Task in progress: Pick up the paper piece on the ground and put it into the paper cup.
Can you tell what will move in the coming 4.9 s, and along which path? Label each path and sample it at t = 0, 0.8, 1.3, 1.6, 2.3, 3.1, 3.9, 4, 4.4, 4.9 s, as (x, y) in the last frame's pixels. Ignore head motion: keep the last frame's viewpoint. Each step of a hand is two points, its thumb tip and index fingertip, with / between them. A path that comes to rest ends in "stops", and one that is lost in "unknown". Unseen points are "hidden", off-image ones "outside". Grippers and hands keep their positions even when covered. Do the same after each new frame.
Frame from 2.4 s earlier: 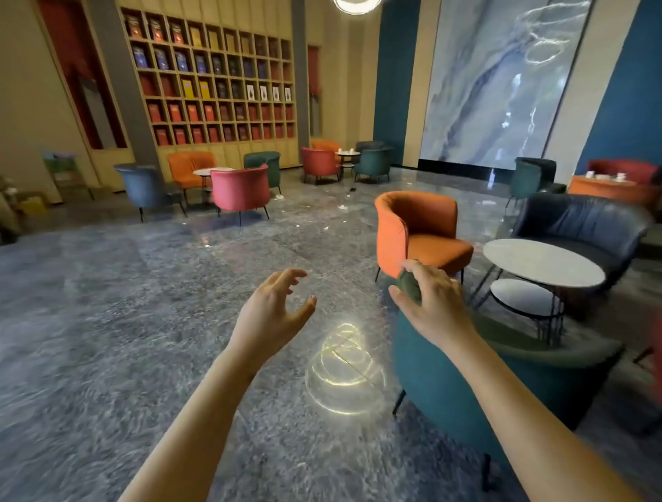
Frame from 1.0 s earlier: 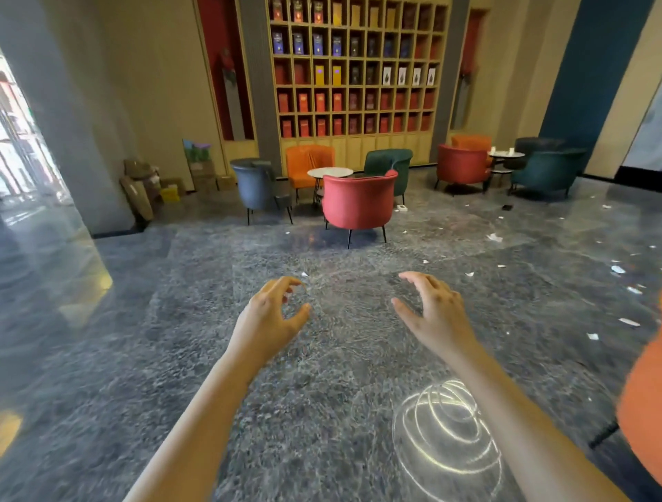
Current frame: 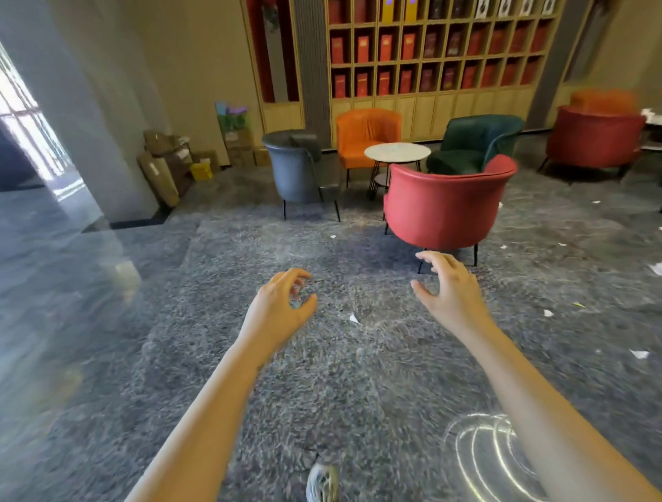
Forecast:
triangular white paper scrap: (354, 319) (354, 319) (354, 319) (354, 319) (350, 313) (336, 234) (315, 143) (313, 144) (315, 167) (323, 224)
left hand: (316, 293)/(310, 275) (337, 185)/(337, 179) (348, 243)/(347, 238) (351, 289)/(350, 284) (346, 312)/(344, 307) (336, 236)/(335, 240) (314, 147)/(313, 147) (313, 147)/(312, 147) (315, 169)/(314, 170) (324, 225)/(322, 226)
right hand: (412, 282)/(417, 255) (368, 187)/(369, 179) (360, 246)/(360, 240) (359, 290)/(358, 284) (352, 315)/(350, 309) (348, 236)/(349, 233) (340, 149)/(341, 146) (337, 148)/(337, 146) (332, 171)/(333, 170) (335, 230)/(335, 228)

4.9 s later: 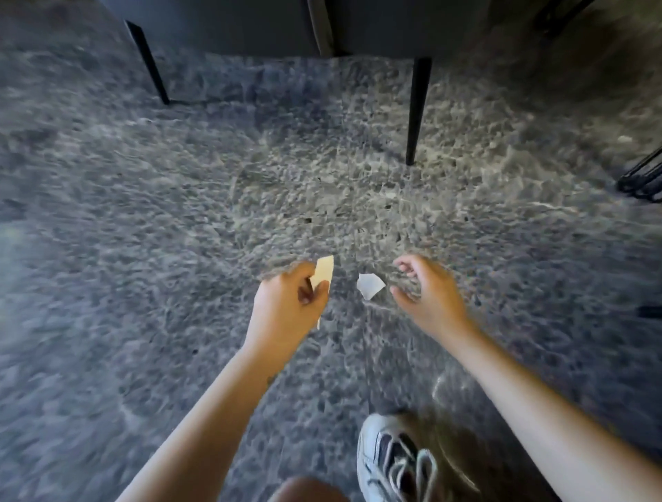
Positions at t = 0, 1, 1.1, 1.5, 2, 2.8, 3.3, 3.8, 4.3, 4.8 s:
triangular white paper scrap: (323, 272) (402, 104) hidden hidden hidden hidden hidden hidden hidden hidden
small white paper scrap: (369, 286) (391, 203) (466, 148) hidden hidden hidden hidden hidden hidden outside
left hand: (324, 280)/(313, 284) (374, 173)/(377, 202) (461, 134)/(452, 160) unknown
right hand: (392, 290)/(395, 267) (386, 188)/(413, 189) (454, 133)/(501, 131) unknown

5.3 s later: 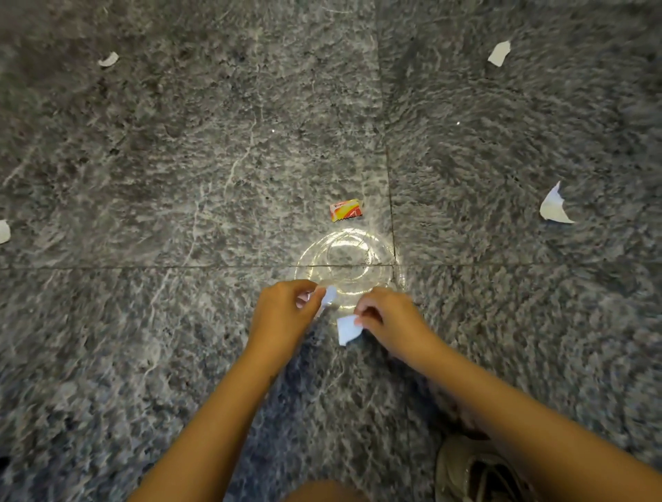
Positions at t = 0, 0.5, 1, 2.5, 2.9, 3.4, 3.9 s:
angular white paper scrap: (349, 329) (343, 264) (318, 232) (507, 179) (499, 170) hidden hidden
red and yellow wrapper: (346, 210) (346, 210) (346, 212) (506, 192) (499, 183) (530, 164) hidden
curved pointed white paper scrap: (554, 206) (554, 206) (554, 206) (555, 207) (527, 209) (534, 172) (490, 56)
left hand: (324, 285)/(322, 295) (338, 254)/(337, 267) (324, 222)/(316, 245) (503, 180)/(502, 187) (498, 171)/(487, 187) (529, 163)/(516, 171) (483, 63)/(462, 100)
right hand: (354, 316)/(355, 316) (347, 261)/(353, 252) (347, 211)/(352, 194) (550, 213)/(571, 199) (532, 204)/(528, 201) (510, 177)/(546, 159) (515, 93)/(528, 74)

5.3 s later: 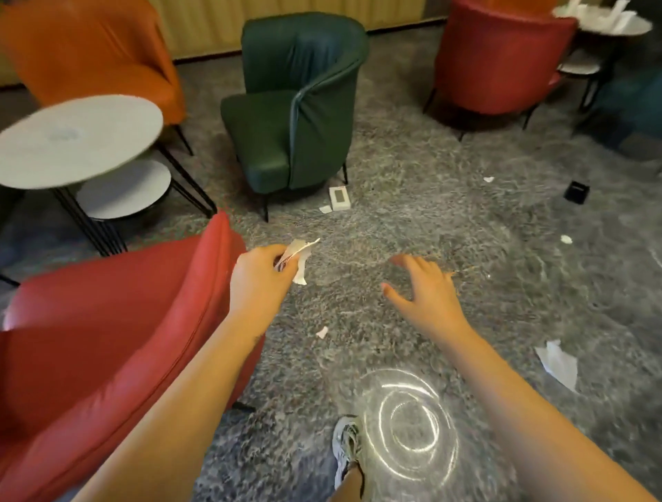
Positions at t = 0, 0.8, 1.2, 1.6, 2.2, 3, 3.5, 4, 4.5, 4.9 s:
curved pointed white paper scrap: (300, 259) (304, 269) (307, 306) (308, 311) (317, 311) (362, 281) (402, 283) (406, 287) (408, 281) (399, 273)
narrow torn white paper scrap: (323, 332) (323, 332) (323, 332) (321, 332) (321, 309) hidden hidden hidden hidden hidden
small curled white paper scrap: (421, 306) (421, 306) (421, 306) (421, 306) (421, 306) (421, 306) (421, 306) (417, 306) (412, 283) (401, 273)
left hand: (296, 249)/(285, 273) (301, 266)/(299, 273) (303, 304)/(303, 310) (305, 311)/(307, 316) (316, 308)/(315, 313) (361, 281)/(359, 285) (402, 282)/(400, 285) (404, 287)/(404, 288) (408, 282)/(409, 282) (399, 274)/(400, 274)
right hand: (380, 281)/(388, 257) (324, 276)/(322, 267) (321, 314)/(316, 304) (322, 333)/(318, 326) (324, 308)/(323, 308) (383, 287)/(385, 283) (421, 302)/(424, 297) (419, 305)/(419, 303) (410, 284)/(415, 279) (399, 274)/(407, 268)

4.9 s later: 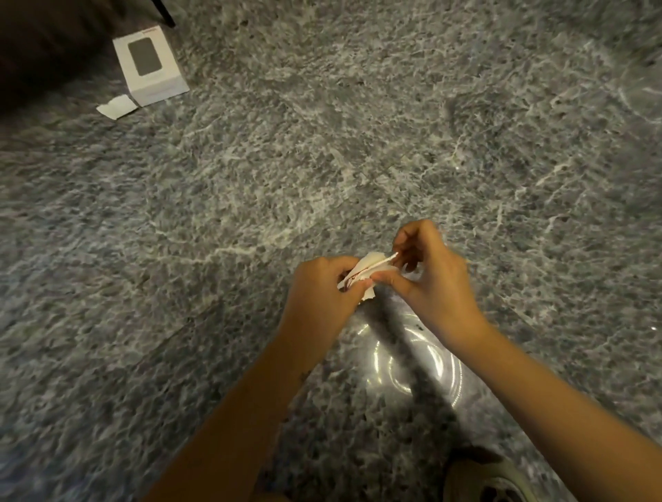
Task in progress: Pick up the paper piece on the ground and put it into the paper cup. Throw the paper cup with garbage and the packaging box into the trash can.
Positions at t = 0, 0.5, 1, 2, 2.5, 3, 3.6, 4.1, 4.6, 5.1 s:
curved pointed white paper scrap: (370, 269) (229, 170) hidden hidden hidden hidden hidden hidden hidden hidden
small curled white paper scrap: (379, 271) (160, 119) hidden hidden hidden hidden hidden hidden hidden hidden
squarish white paper scrap: (117, 107) (117, 107) (117, 107) (121, 114) (131, 129) (101, 127) (100, 115) (46, 64) hidden hidden
white power bank packaging box: (149, 64) (149, 64) (149, 64) (149, 64) (149, 64) (149, 64) (150, 63) outside hidden hidden
left hand: (371, 276)/(372, 270) (227, 176)/(236, 173) outside (45, 92)/(51, 91) (41, 101)/(48, 106) (70, 94)/(60, 100) (67, 83)/(70, 93) outside unknown
right hand: (369, 273)/(397, 245) (245, 178)/(249, 147) outside (112, 105)/(103, 88) (111, 105)/(108, 103) (79, 102)/(76, 87) (125, 92)/(144, 51) (59, 39)/outside unknown

